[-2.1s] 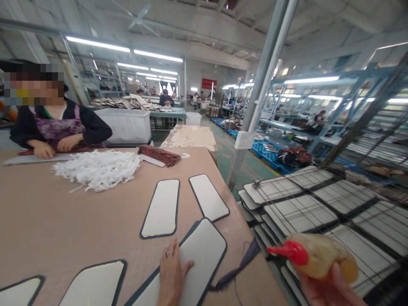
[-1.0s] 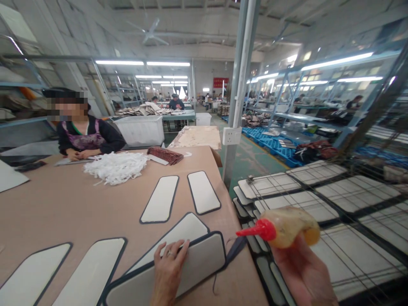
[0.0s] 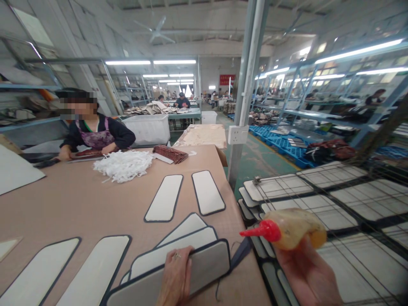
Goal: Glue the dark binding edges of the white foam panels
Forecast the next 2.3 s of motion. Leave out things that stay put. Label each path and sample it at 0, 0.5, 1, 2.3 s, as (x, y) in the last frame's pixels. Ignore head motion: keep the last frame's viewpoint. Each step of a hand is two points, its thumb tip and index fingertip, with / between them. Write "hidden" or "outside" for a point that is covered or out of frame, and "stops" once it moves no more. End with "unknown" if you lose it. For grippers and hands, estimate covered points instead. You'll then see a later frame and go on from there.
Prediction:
glue bottle with red nozzle: (290, 229) (292, 230) (299, 223) (200, 251)
white foam panel with dark binding: (173, 277) (172, 280) (91, 298) (39, 298)
left hand: (187, 259)/(193, 245) (199, 256)/(204, 244) (155, 255)/(143, 269) (92, 277)/(105, 277)
right hand: (299, 228)/(297, 221) (305, 233)/(298, 220) (316, 252)/(287, 165) (207, 236)/(205, 188)

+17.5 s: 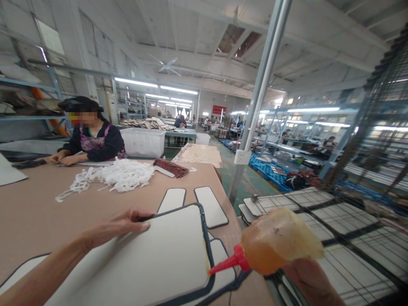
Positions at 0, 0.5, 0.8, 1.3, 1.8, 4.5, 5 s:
glue bottle with red nozzle: (277, 242) (279, 239) (276, 232) (270, 232) (265, 234) hidden (256, 209)
white foam panel with dark binding: (143, 262) (156, 245) (165, 241) (170, 242) (170, 244) (162, 235) (167, 227)
left hand: (154, 225)/(166, 219) (155, 220)/(164, 214) (161, 222)/(170, 216) (166, 225)/(173, 222) (166, 224)/(174, 227) (168, 200)/(168, 204) (166, 204)/(168, 208)
right hand: (284, 246)/(283, 234) (283, 248)/(285, 220) (276, 241)/(285, 224) (269, 242)/(278, 221) (265, 244)/(272, 217) unknown

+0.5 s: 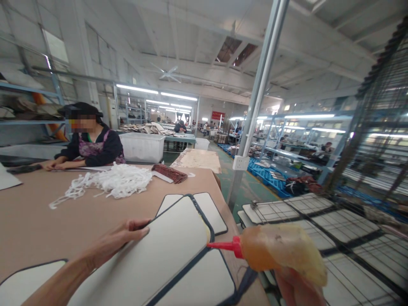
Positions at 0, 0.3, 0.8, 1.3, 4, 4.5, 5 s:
glue bottle with red nozzle: (279, 250) (275, 242) (270, 242) (264, 245) hidden (254, 218) (238, 240)
white foam panel with dark binding: (152, 257) (161, 252) (166, 253) (167, 255) (159, 246) (164, 236) (164, 237)
left hand: (152, 230)/(161, 222) (158, 231)/(167, 225) (162, 235)/(170, 232) (163, 233)/(170, 237) (165, 208)/(166, 211) (163, 212)/(165, 216) (165, 211)/(164, 214)
right hand: (283, 260)/(284, 230) (276, 252)/(285, 233) (268, 253)/(277, 231) (265, 256)/(271, 227) unknown

